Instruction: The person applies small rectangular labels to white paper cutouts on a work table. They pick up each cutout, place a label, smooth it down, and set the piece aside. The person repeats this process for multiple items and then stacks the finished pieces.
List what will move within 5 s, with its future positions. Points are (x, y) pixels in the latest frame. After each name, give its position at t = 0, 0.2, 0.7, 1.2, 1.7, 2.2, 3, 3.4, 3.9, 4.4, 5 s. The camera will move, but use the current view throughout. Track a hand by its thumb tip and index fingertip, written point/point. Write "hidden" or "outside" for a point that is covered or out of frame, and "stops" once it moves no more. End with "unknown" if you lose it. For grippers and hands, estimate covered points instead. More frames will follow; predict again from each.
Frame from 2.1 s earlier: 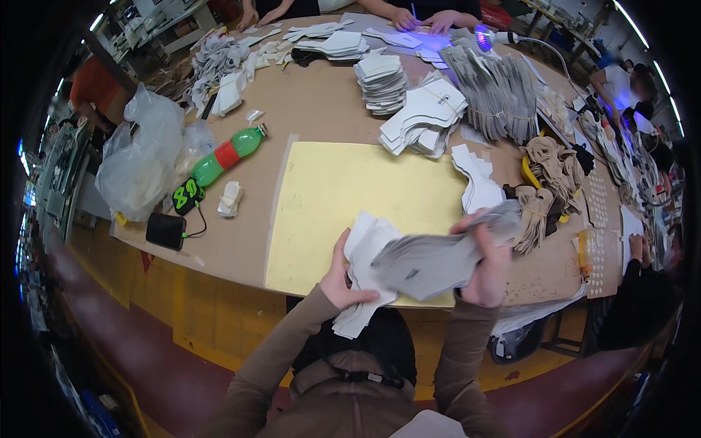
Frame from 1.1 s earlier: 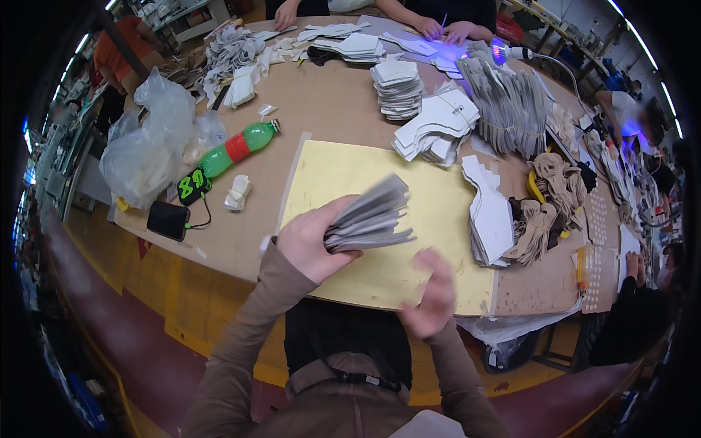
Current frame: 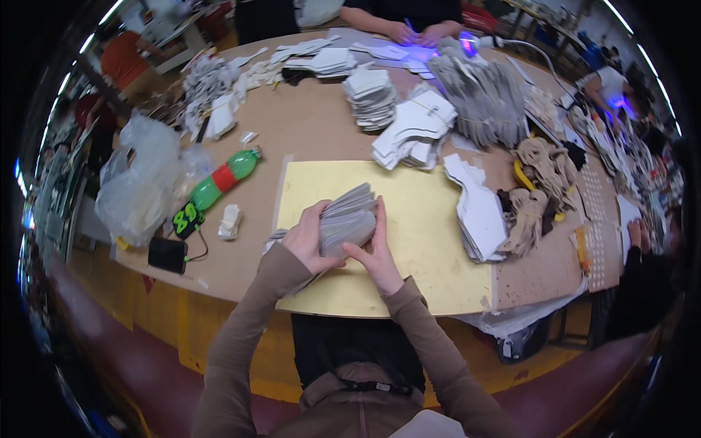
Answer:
stack of grey-white paper cutouts: (340, 228) (339, 221) (275, 238) stops
stack of white paper cutouts: (476, 210) (476, 210) (476, 210) (469, 211) (426, 247) (407, 258) (374, 267) (355, 222) (402, 223) (358, 215) (349, 225)
smaller stack of white paper cutouts: hidden hidden hidden hidden hidden hidden (474, 248) (473, 281) (411, 291) (361, 295) (352, 318)
left hand: (341, 257)/(324, 199) (338, 252)/(316, 203) (276, 246)/(263, 213) (262, 235)/(251, 203) (385, 275)/(391, 250) (351, 267)/(386, 262) (356, 273)/(378, 259) (360, 246)/(345, 223) (387, 258)/(375, 234) (359, 247)/(347, 232) (355, 248)/(341, 237)
right hand: (346, 243)/(375, 199) (345, 250)/(376, 203) (498, 281)/(493, 266) (463, 228)/(490, 222) (445, 299)/(465, 277) (453, 289)/(454, 271) (515, 293)/(511, 274) (521, 292)/(510, 272) (460, 262)/(447, 248) (369, 282)/(379, 255) (348, 308)/(359, 282)

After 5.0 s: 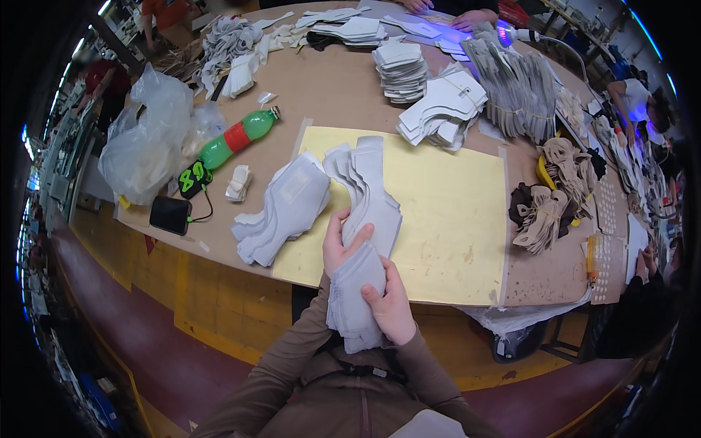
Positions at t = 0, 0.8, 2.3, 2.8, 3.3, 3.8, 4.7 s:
stack of grey-white paper cutouts: (287, 208) (287, 208) (287, 208) (287, 208) (287, 208) (300, 206) (300, 246)
stack of white paper cutouts: (367, 197) (397, 222) (382, 235) (386, 232) (379, 241) stops
smaller stack of white paper cutouts: (357, 296) (390, 260) hidden hidden (441, 233) (456, 230) (456, 230)
left hand: (369, 222)/(355, 209) (380, 242)/(380, 208) (391, 262)/(366, 215) (367, 244)/(383, 230) (365, 230)/(349, 201) (298, 205)/(270, 179) (285, 242)/(278, 224)
right hand: (355, 286)/(369, 259) (389, 280)/(381, 249) (385, 280)/(412, 233) (398, 269)/(429, 224) (437, 256)/(436, 238) (464, 270)/(479, 243) (297, 276)/(334, 237)

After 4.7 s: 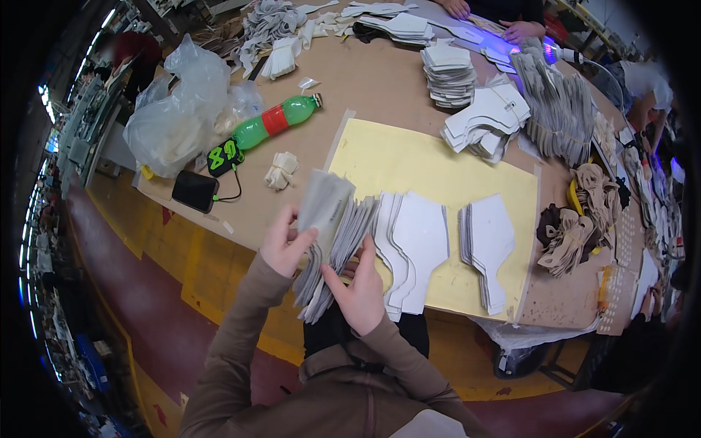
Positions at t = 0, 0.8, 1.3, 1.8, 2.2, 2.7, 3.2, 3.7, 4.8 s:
stack of white paper cutouts: (411, 246) (411, 246) (411, 242) (417, 233) (413, 232) (408, 230) (442, 225) (429, 141) (350, 62)
smaller stack of white paper cutouts: (486, 245) (492, 254) (485, 245) (478, 246) (518, 265) (447, 238) hidden hidden hidden
left hand: (316, 234)/(310, 214) (321, 233)/(330, 208) (407, 244)/(375, 205) (425, 225)/(393, 198) (413, 223)/(398, 203) (403, 224)/(394, 202) (422, 294)/(388, 180) (364, 124)/(380, 119) (387, 151)/(396, 147)
right hand: (323, 269)/(364, 234) (500, 249)/(503, 230) (488, 251)/(518, 220) (471, 256)/(508, 225) (519, 279)/(530, 247) (443, 254)/(450, 227) (416, 260)/(437, 203) (448, 131)/(440, 119) (380, 51)/(402, 41)

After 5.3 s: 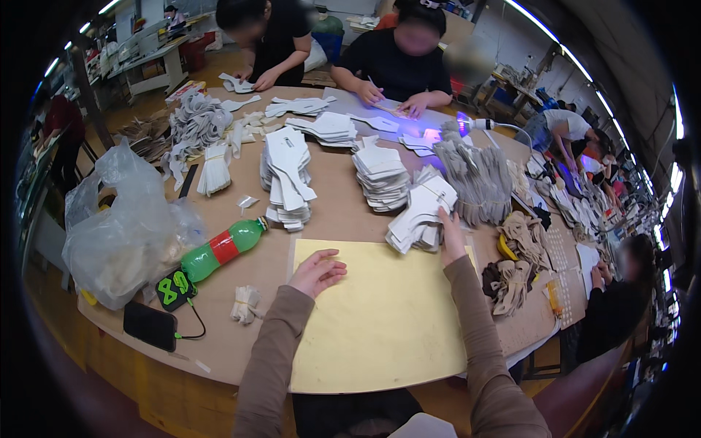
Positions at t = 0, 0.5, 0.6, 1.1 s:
rubber-banded bundle of white cutouts: (423, 212) (421, 212) (424, 215) (446, 283)
left hand: (331, 260)/(335, 252) (321, 257)/(325, 248) (320, 258)/(324, 249) (340, 273)/(338, 253)
right hand: (443, 205)/(448, 204) (425, 197)/(420, 197) (427, 199)/(422, 199) (448, 282)/(434, 255)

